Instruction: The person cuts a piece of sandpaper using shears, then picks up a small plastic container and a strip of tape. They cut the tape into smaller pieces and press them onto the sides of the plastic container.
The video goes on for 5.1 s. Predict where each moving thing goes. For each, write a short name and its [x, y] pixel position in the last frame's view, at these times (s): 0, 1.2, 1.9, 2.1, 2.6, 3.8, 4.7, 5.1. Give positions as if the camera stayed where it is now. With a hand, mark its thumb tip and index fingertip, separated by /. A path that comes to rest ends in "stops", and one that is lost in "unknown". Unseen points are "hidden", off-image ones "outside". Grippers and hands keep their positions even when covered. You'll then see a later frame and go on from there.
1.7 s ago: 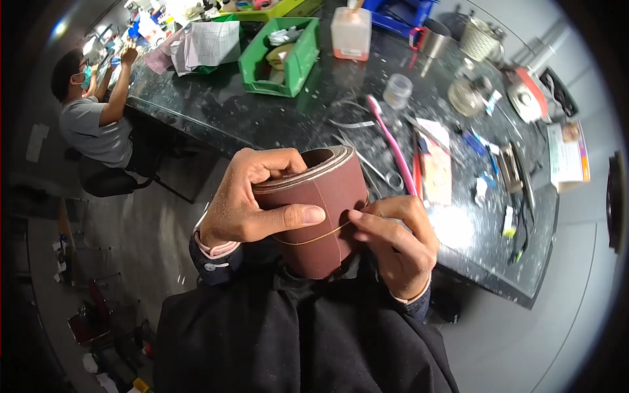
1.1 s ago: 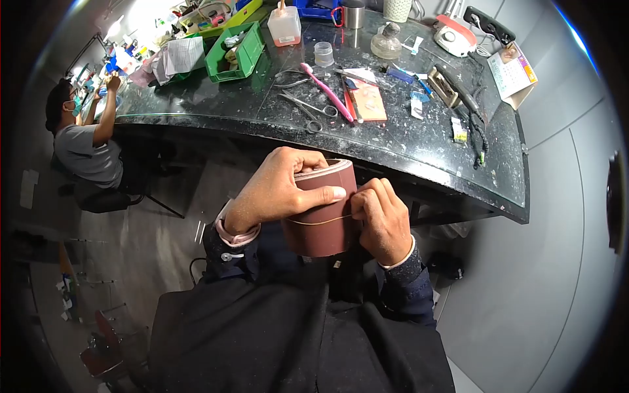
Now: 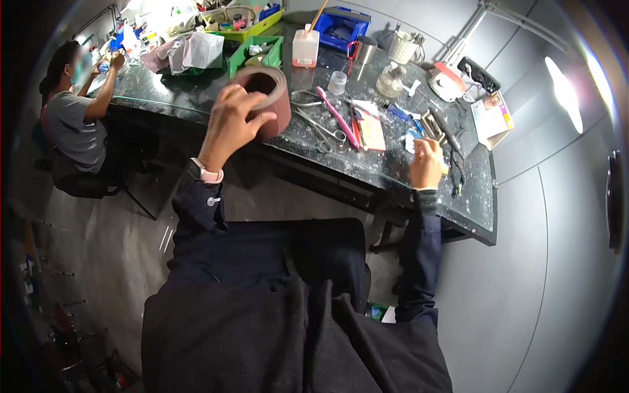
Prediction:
metal shears: [320, 131] [338, 159] [339, 131] [291, 109] [272, 258] [231, 296] [291, 268] [311, 256]
left hand: [269, 115]/[260, 99] [210, 130]/[202, 123] [215, 127]/[241, 138] [219, 153]/[224, 175] [140, 330]/[140, 338] [236, 392]/[233, 386] [234, 329]/[231, 329] [188, 340]/[190, 347]
right hand: [419, 149]/[417, 143] [336, 187]/[351, 174] [288, 147]/[303, 112] [264, 123]/[269, 96] [251, 277]/[255, 270] [254, 312]/[256, 297] [287, 286]/[300, 282] [308, 276]/[313, 275]

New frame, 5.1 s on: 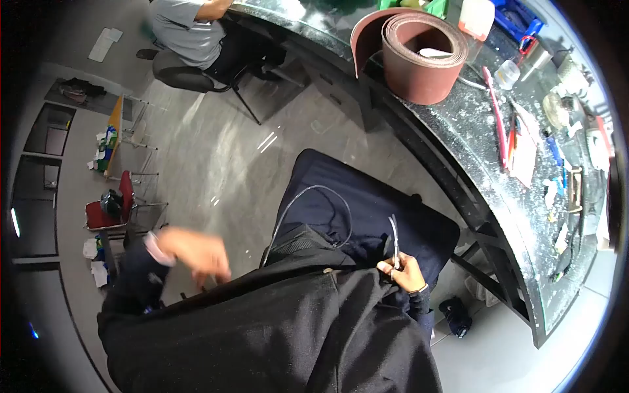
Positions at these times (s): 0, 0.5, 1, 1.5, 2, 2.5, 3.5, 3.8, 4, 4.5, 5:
reddish-brown sandpaper roll: [423, 57] [425, 55] [445, 70] [388, 247] [362, 243] [366, 247] [370, 248] [368, 255] stops
metal shears: [395, 244] [415, 271] [414, 313] [424, 293] [387, 274] [389, 279] [410, 297] [395, 300] [392, 293] [393, 290] [389, 293]
left hand: [222, 280]/[221, 284] [406, 40]/[390, 29] [411, 34]/[431, 8] [356, 273]/[362, 289] [350, 242]/[381, 239] [372, 260]/[375, 251] [376, 255]/[384, 249] [372, 265]/[380, 262] [372, 265]/[380, 260] [372, 265]/[379, 260] [371, 271]/[377, 267]
right hand: [380, 266]/[386, 266] [390, 282]/[401, 293] [400, 304]/[410, 311] [389, 290]/[401, 292] [359, 270]/[373, 270] [360, 278]/[377, 269] [390, 307]/[401, 296] [379, 324]/[392, 297] [377, 321]/[389, 291] [379, 315]/[389, 298] [371, 317]/[391, 302]

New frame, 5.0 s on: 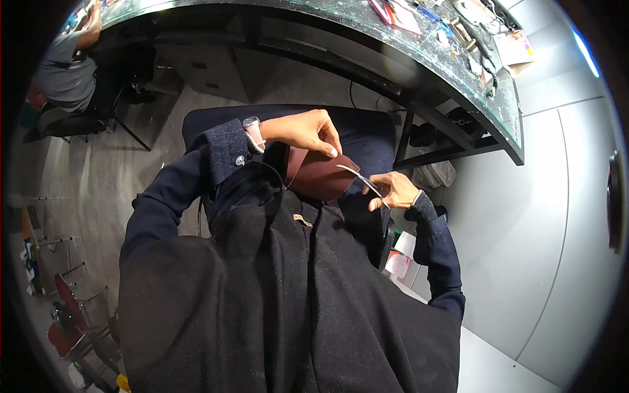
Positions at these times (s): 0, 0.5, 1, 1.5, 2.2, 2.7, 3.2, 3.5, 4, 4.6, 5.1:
metal shears: [364, 180] [362, 178] [364, 180] [363, 179] [358, 175] [353, 177] [352, 175] [350, 177] [346, 179] [341, 174] [340, 175]
left hand: [334, 156]/[336, 154] [334, 151]/[334, 149] [335, 150]/[330, 147] [337, 153]/[331, 150] [336, 153]/[331, 151] [335, 160]/[331, 158] [334, 158]/[329, 155] [333, 160]/[330, 158] [332, 162]/[329, 158] [325, 158]/[322, 152] [325, 160]/[324, 154]
right hand: [366, 211]/[371, 194] [366, 200]/[377, 191] [362, 212]/[373, 191] [366, 210]/[375, 194] [362, 209]/[376, 188] [358, 211]/[374, 185] [355, 205]/[367, 186] [355, 215]/[357, 179] [349, 215]/[361, 191] [345, 208]/[358, 188] [344, 208]/[353, 187]

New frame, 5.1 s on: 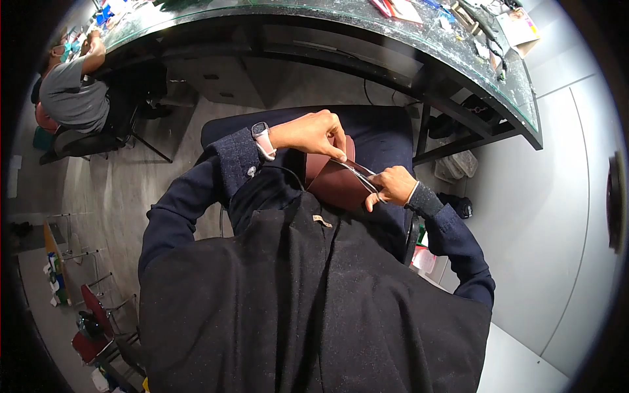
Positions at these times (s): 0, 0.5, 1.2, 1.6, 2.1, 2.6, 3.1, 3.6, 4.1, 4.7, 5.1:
reddish-brown sandpaper roll: [335, 180] [338, 180] [337, 165] [337, 165] [337, 165] [338, 166] [340, 170] stops
metal shears: [359, 174] [361, 172] [351, 165] [387, 164] [402, 182] [401, 179] [393, 178] [382, 174] [378, 177] stops
narrow sandpaper strip: hidden hidden [371, 139] outside outside stops
left hand: [341, 160]/[339, 154] [344, 159]/[341, 153] [349, 139]/[346, 133] outside [345, 94]/[345, 88] [359, 150]/[363, 139] [363, 155]/[362, 150] [363, 156]/[360, 152] [363, 161]/[358, 158] stops
right hand: [364, 207]/[372, 185] [367, 196]/[380, 181] [365, 194]/[379, 180] [379, 192]/[392, 178] [400, 211]/[403, 190] [400, 203]/[400, 189] [394, 205]/[390, 187] [387, 205]/[388, 188] [385, 208]/[394, 192] [382, 207]/[392, 186] [378, 205]/[390, 189]

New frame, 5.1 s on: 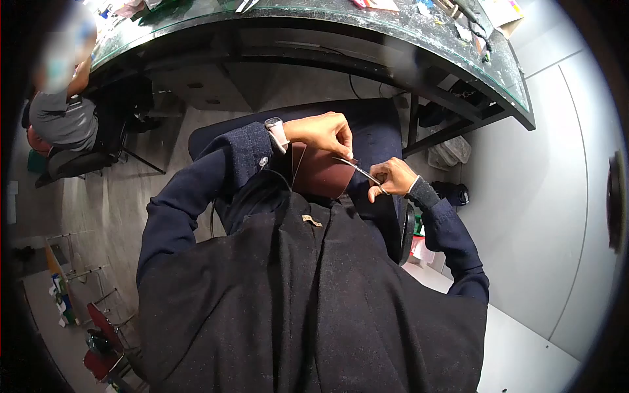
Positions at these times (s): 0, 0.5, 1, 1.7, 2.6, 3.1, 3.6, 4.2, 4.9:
reddish-brown sandpaper roll: [322, 170] [328, 162] [334, 164] [335, 168] [331, 174] [331, 175] [328, 183] [324, 181] [324, 186]
metal shears: [362, 171] [370, 164] [374, 168] [372, 176] [363, 174] [363, 181] [361, 182] [357, 177] [358, 187]
left hand: [349, 158]/[344, 154] [332, 99]/[333, 108] [344, 151]/[346, 152] [349, 162]/[343, 167] [344, 174]/[338, 179] [343, 181]/[338, 183] [348, 180]/[352, 172] [345, 167]/[354, 170] [339, 176]/[352, 178]
right hand: [367, 200]/[379, 182] [370, 193]/[382, 178] [370, 195]/[382, 180] [368, 204]/[377, 188] [363, 206]/[366, 188] [360, 208]/[370, 194] [362, 208]/[370, 184] [363, 200]/[374, 183] [368, 214]/[371, 183]

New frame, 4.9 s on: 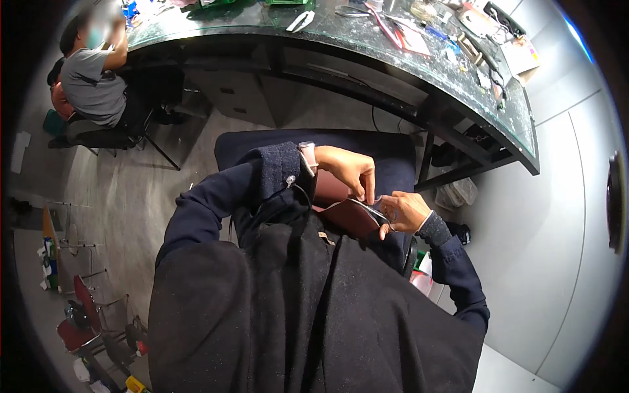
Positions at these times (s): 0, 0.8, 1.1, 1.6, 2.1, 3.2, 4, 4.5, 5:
reddish-brown sandpaper roll: [342, 206] [344, 207] [344, 207] [343, 207] [344, 206] [343, 204] [344, 195] [346, 189] [339, 187]
metal shears: [372, 211] [371, 211] [371, 210] [365, 204] [365, 206] [367, 228] [412, 193] [401, 184] [388, 190]
narrow sandpaper strip: hidden [374, 201] [377, 201] [374, 199] [375, 201] [373, 220] [369, 165] [365, 160] [361, 135]
left hand: [359, 198]/[370, 202] [364, 202]/[380, 202] [365, 200]/[385, 198] [363, 196]/[398, 180] [365, 197]/[401, 172] [368, 218]/[395, 202] [355, 170]/[364, 158] [353, 169]/[353, 170] [355, 147]/[351, 151]
right hand: [378, 237]/[385, 209] [374, 246]/[374, 210] [371, 245]/[371, 209] [374, 231]/[381, 207] [377, 231]/[384, 200] [375, 250]/[374, 228] [376, 209]/[390, 201] [364, 190]/[379, 189] [354, 183]/[369, 193]

